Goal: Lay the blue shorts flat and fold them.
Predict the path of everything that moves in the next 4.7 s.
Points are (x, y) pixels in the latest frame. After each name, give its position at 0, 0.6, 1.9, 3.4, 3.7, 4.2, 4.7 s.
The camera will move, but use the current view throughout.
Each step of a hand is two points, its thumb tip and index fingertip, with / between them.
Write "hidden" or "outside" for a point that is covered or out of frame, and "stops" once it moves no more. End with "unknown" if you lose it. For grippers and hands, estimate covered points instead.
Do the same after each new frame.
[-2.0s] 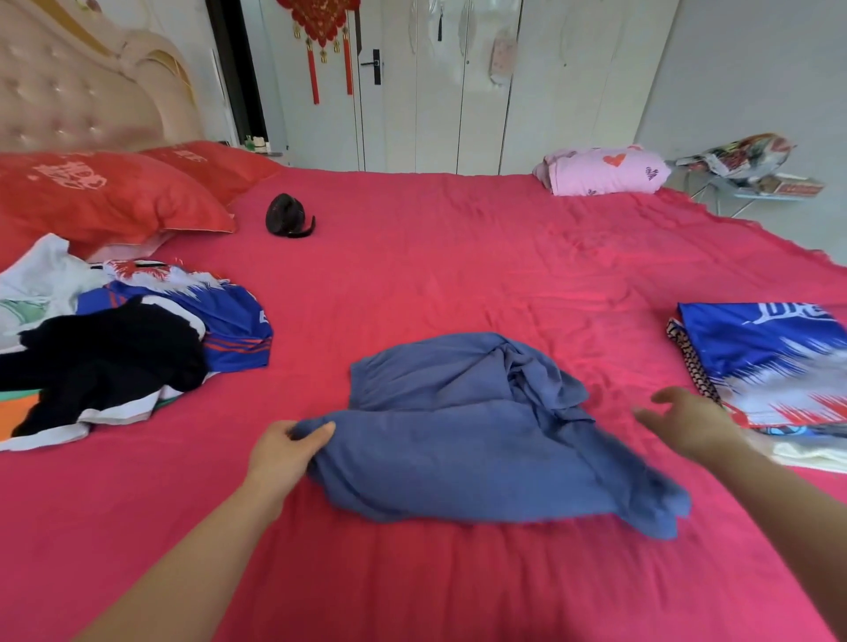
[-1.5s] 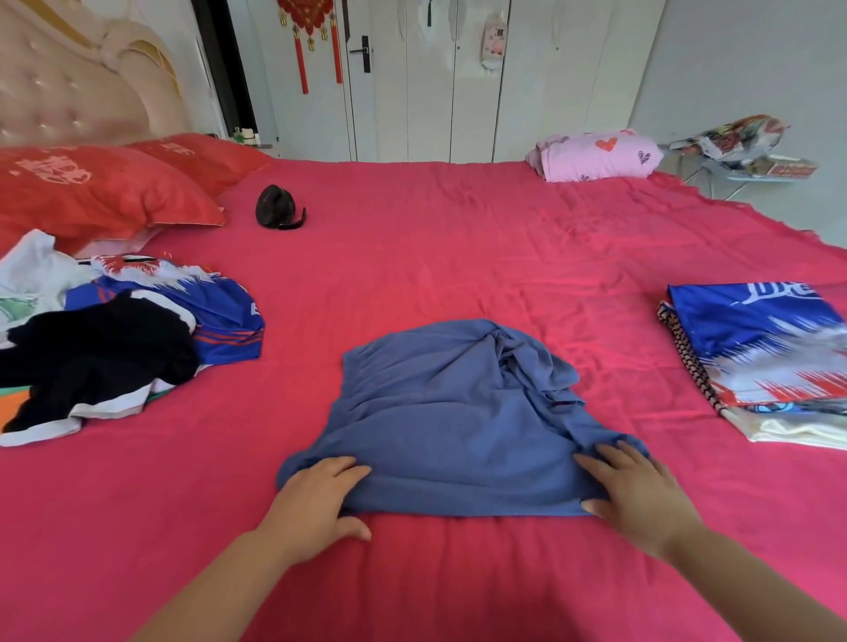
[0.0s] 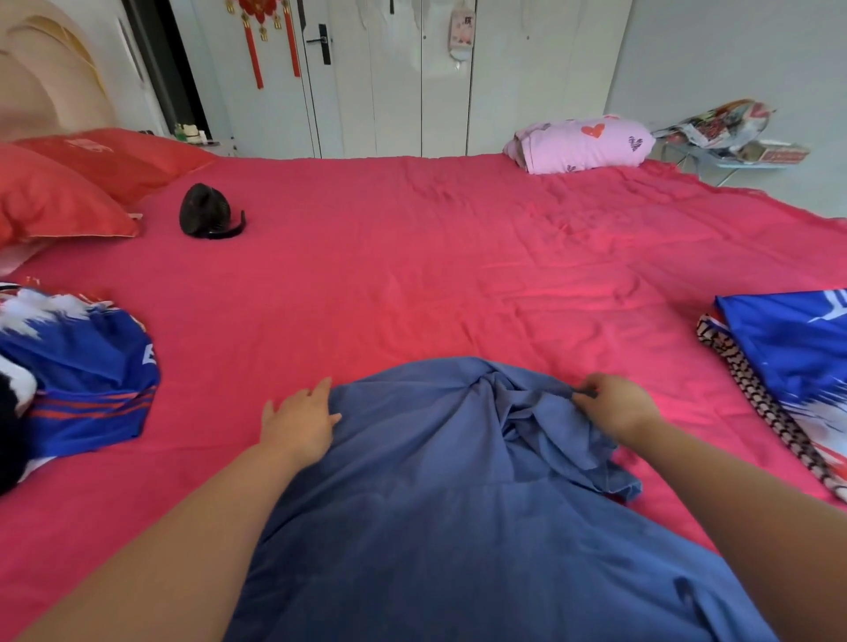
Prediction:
plain blue shorts: (463, 516) (470, 533) (481, 607) (445, 535) (444, 607) (459, 598) (479, 620)
left hand: (334, 406)/(322, 375) (264, 362)/(269, 353) (347, 483)/(319, 488) (225, 587)/(265, 560) outside outside/(491, 630) outside
right hand: (575, 392)/(577, 393) (734, 340)/(712, 331) (548, 439)/(554, 432) outside/(613, 595) outside outside outside

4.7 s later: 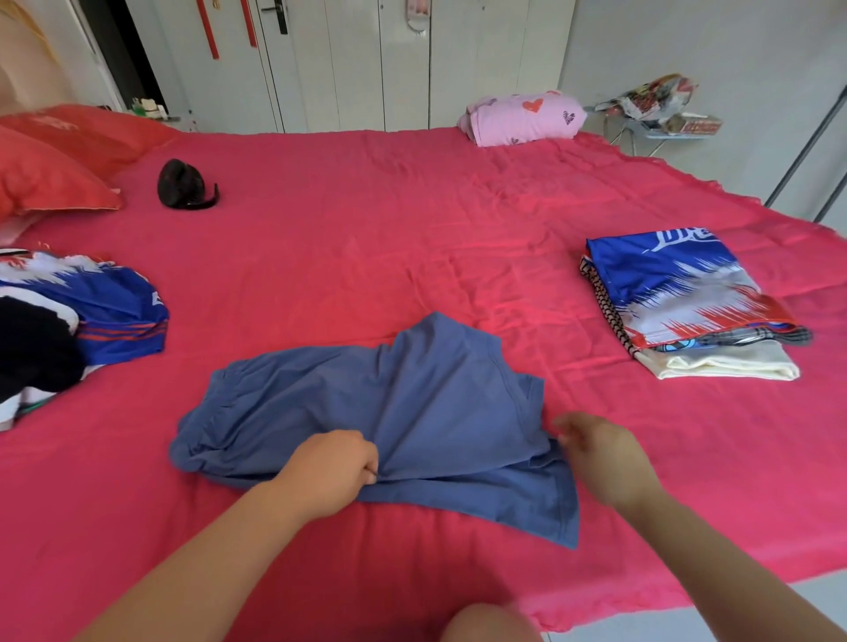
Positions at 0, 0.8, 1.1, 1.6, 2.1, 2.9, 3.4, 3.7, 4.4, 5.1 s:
plain blue shorts: (397, 417) (397, 425) (395, 417) (393, 421) (392, 424) (393, 426) (395, 431) (400, 425) (402, 425) (484, 442)
left hand: (381, 462)/(382, 459) (508, 452)/(499, 419) (501, 439)/(512, 415) (525, 462)/(538, 457) (544, 495)/(541, 494) (451, 463)/(458, 453) (315, 479)/(313, 439) (249, 459)/(240, 466) (271, 393)/(260, 377) (483, 419)/(471, 390)
right hand: (564, 433)/(550, 428) (541, 340)/(536, 336) (489, 344)/(503, 353) (541, 341)/(561, 347) (535, 416)/(537, 385) (499, 413)/(498, 385) (466, 481)/(483, 437) (384, 464)/(383, 415) (309, 385)/(317, 385) (565, 400)/(566, 381)

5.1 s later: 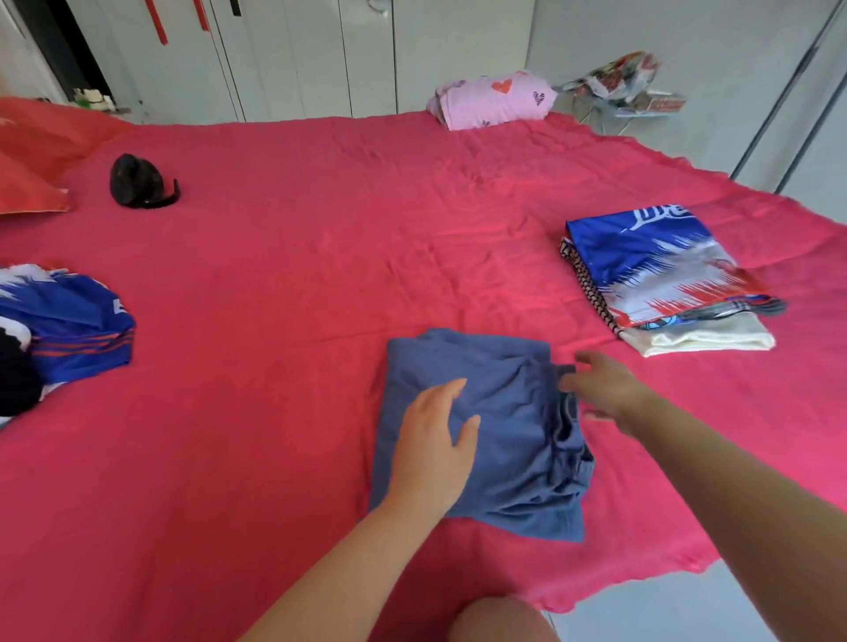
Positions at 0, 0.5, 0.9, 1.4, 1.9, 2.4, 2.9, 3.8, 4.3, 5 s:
plain blue shorts: (479, 434) (479, 435) (473, 440) (478, 442) (477, 442) (475, 439) (464, 385) (461, 364) (493, 273) (502, 282)
left hand: (480, 414)/(464, 384) (437, 425)/(421, 386) (421, 404)/(393, 371) (426, 410)/(407, 363) (420, 419)/(393, 368) (401, 447)/(369, 387) (378, 323)/(359, 285) (409, 331)/(381, 295) (462, 243)/(445, 202) (481, 300)/(467, 278)
right hand: (558, 386)/(557, 367) (511, 421)/(501, 384) (537, 411)/(557, 404) (529, 416)/(536, 368) (509, 384)/(538, 330) (424, 363)/(436, 341) (477, 300)/(508, 270) (492, 307)/(487, 281) (522, 238)/(538, 213) (502, 293)/(511, 278)

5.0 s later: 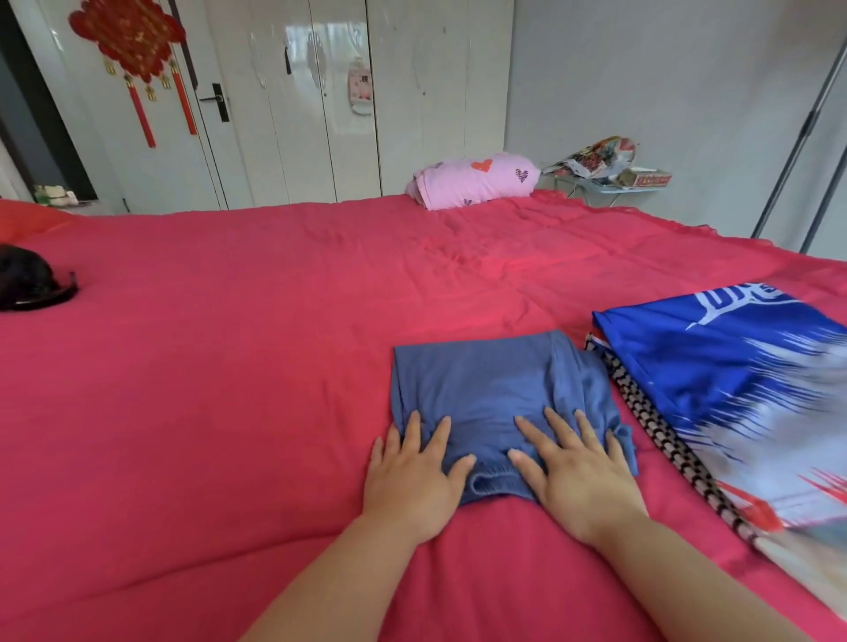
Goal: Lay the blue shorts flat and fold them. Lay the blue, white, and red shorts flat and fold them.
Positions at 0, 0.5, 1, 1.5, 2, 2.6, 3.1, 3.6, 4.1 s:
blue, white and red shorts: outside outside outside outside outside outside outside (217, 522) (212, 603)
left hand: (470, 453)/(445, 409) outside/(259, 567) outside outside outside outside outside/(50, 584) outside outside
right hand: (506, 447)/(517, 408) outside/(327, 583) outside outside outside outside outside (233, 415)/(276, 338) outside

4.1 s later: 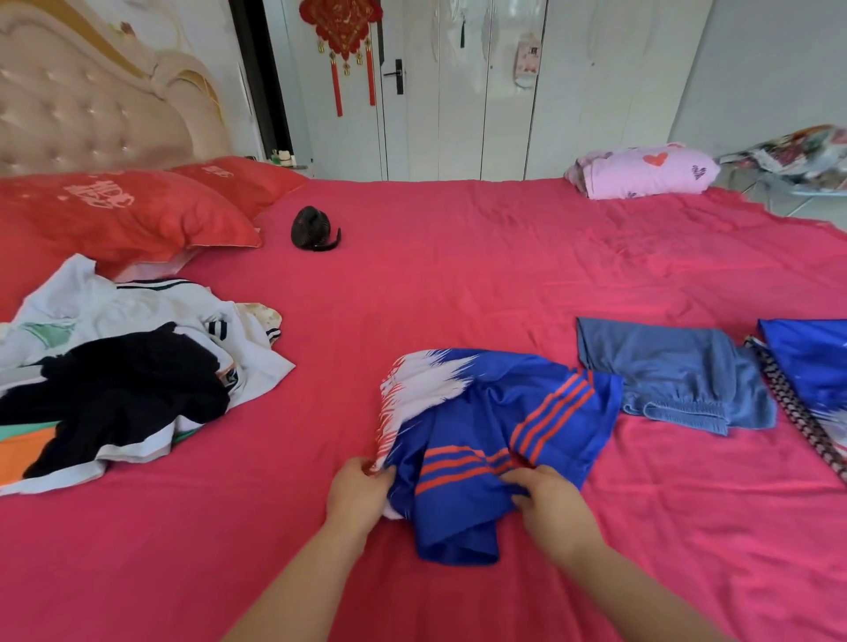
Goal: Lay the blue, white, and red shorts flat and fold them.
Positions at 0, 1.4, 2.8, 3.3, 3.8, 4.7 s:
blue, white and red shorts: (483, 430) (504, 463) (495, 481) (506, 454) (552, 545) (534, 562)
left hand: (394, 464)/(384, 468) (318, 505)/(337, 486) (411, 388)/(406, 371) (416, 340)/(398, 322) (354, 512)/(375, 495) (416, 434)/(417, 426)
right hand: (514, 490)/(496, 461) (792, 587)/(739, 567) (586, 369)/(576, 347) (669, 316)/(654, 305) (804, 598)/(760, 565) (603, 433)/(601, 442)

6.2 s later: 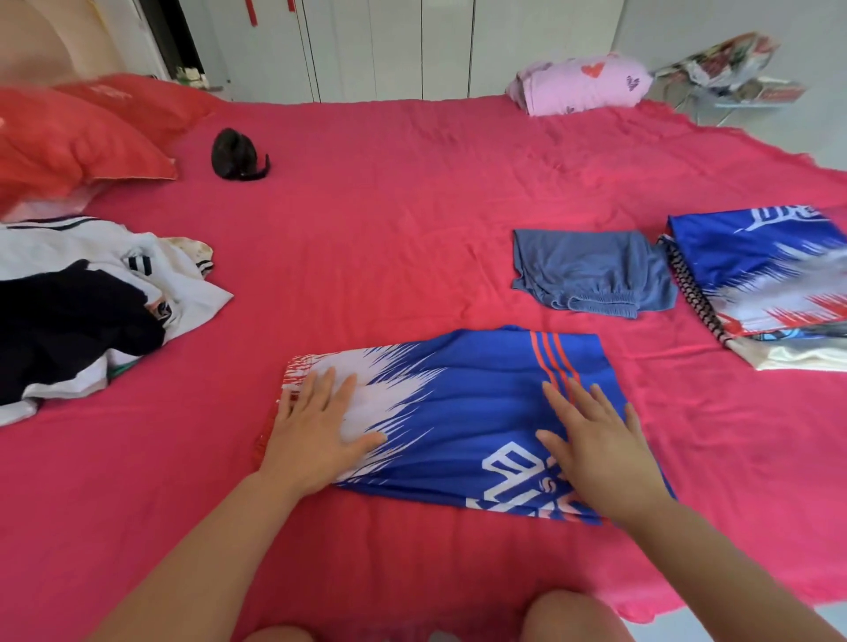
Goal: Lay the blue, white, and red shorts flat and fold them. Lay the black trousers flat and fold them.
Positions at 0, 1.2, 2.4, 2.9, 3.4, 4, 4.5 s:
blue, white and red shorts: (461, 424) (556, 436) (583, 397) (628, 230) (599, 250) (600, 247) (506, 240)
left hand: (388, 437)/(353, 366) (549, 398)/(554, 353) (509, 382)/(476, 327) (570, 217)/(539, 168) (570, 264)/(553, 237) (539, 285)/(529, 260) (287, 329)/(275, 301)
right hand: (536, 429)/(547, 379) (559, 346)/(534, 354) (619, 387)/(625, 335) (673, 220)/(685, 169) (631, 251)/(634, 235) (571, 283)/(575, 270) (329, 332)/(320, 309)

